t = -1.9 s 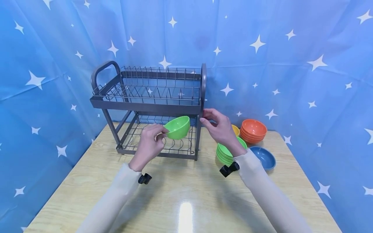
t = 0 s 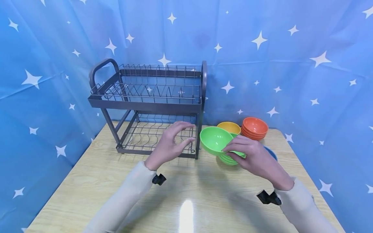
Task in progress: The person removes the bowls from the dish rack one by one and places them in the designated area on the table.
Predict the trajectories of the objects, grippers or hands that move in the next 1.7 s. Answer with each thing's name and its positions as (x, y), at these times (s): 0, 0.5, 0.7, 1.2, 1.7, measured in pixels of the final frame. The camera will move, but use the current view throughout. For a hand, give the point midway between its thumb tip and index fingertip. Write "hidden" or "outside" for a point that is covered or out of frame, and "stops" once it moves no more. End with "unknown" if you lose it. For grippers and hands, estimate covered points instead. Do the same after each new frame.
green plastic bowl: (216, 140) (230, 138) (232, 139) (234, 142) (233, 143)
left hand: (199, 133) (203, 115) (208, 111) (211, 113) (210, 113)
right hand: (228, 155) (242, 150) (243, 151) (244, 155) (243, 156)

